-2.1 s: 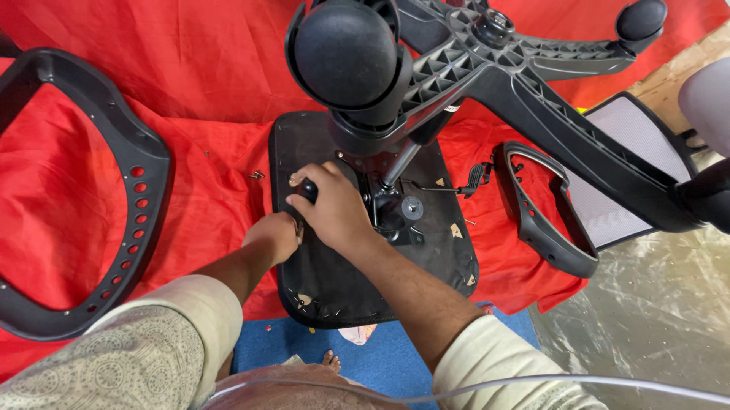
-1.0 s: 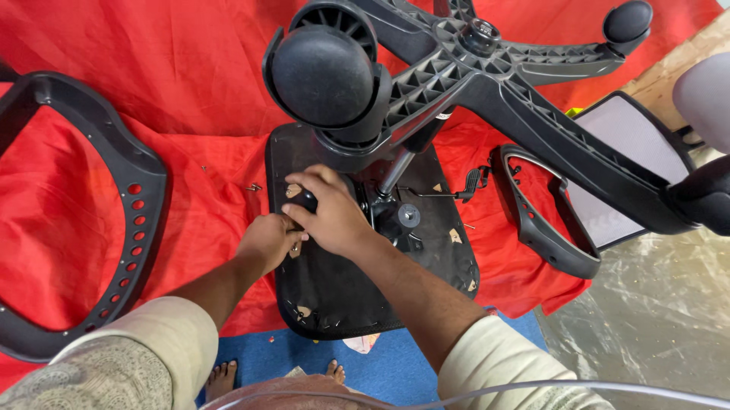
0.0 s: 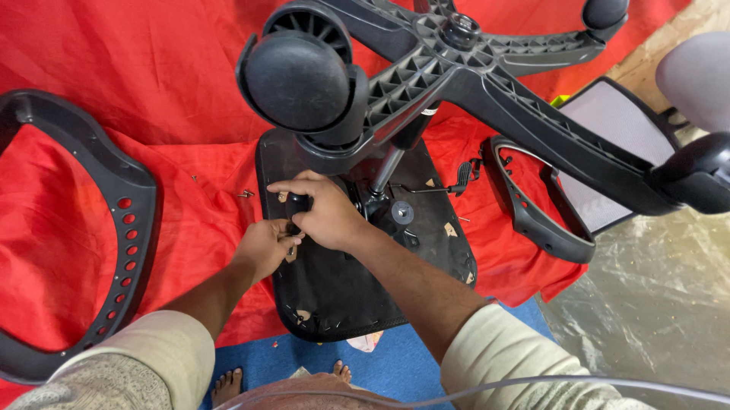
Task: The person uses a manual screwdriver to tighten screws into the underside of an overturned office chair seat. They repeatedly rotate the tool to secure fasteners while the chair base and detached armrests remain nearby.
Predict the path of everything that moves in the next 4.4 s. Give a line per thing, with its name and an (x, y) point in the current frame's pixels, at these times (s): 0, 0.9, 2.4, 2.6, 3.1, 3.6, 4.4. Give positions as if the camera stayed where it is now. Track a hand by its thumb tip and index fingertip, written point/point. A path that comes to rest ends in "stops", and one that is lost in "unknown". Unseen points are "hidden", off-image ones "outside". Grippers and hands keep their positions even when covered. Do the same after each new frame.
black-handled screwdriver: (298, 208) (300, 207) (285, 214) (288, 211) (286, 215) (282, 218) (280, 220)
left hand: (300, 240)/(301, 241) (301, 243)/(294, 246) (293, 253)/(288, 252) (293, 250)/(287, 250) (292, 246)/(283, 247) (293, 251)/(282, 249) (291, 256)/(284, 249)
right hand: (298, 218)/(268, 188) (288, 223)/(289, 185) (276, 219)/(270, 191) (274, 217)/(280, 198) (285, 228)/(274, 206) (277, 227)/(255, 205) (273, 233)/(265, 212)

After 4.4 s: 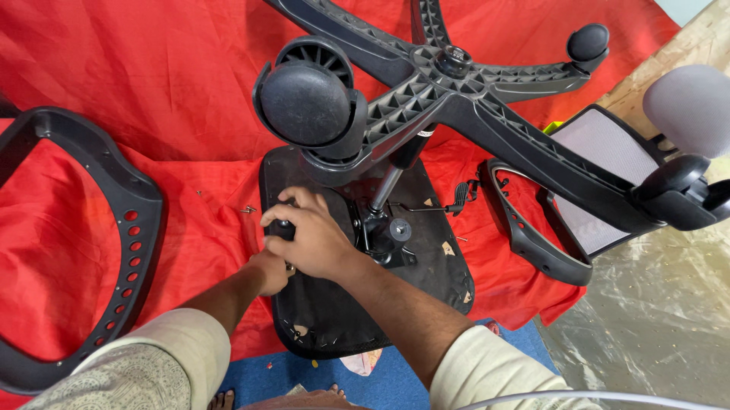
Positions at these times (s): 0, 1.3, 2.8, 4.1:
black-handled screwdriver: (283, 232) (286, 227) (286, 225) (293, 221)
right hand: (276, 245)/(268, 224) (277, 233)/(265, 209) (275, 233)/(265, 210) (282, 228)/(274, 197)

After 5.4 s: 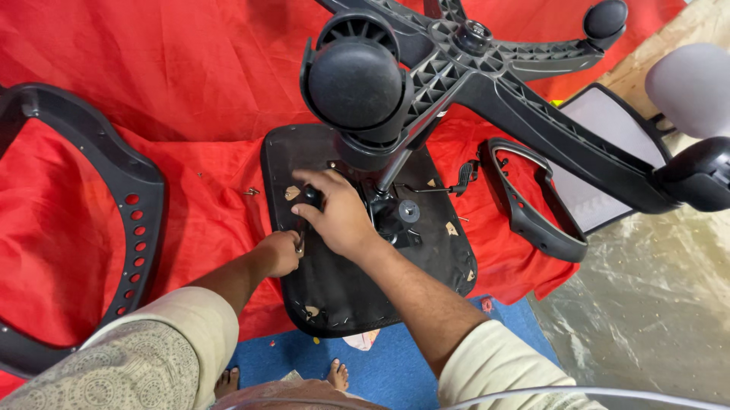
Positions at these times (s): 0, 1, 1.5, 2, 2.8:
black-handled screwdriver: (310, 202) (306, 201) (305, 205) (298, 206) (312, 219)
right hand: (297, 213)/(296, 176) (296, 209)/(288, 187) (301, 218)/(288, 197) (292, 218)/(280, 186) (310, 227)/(283, 204)

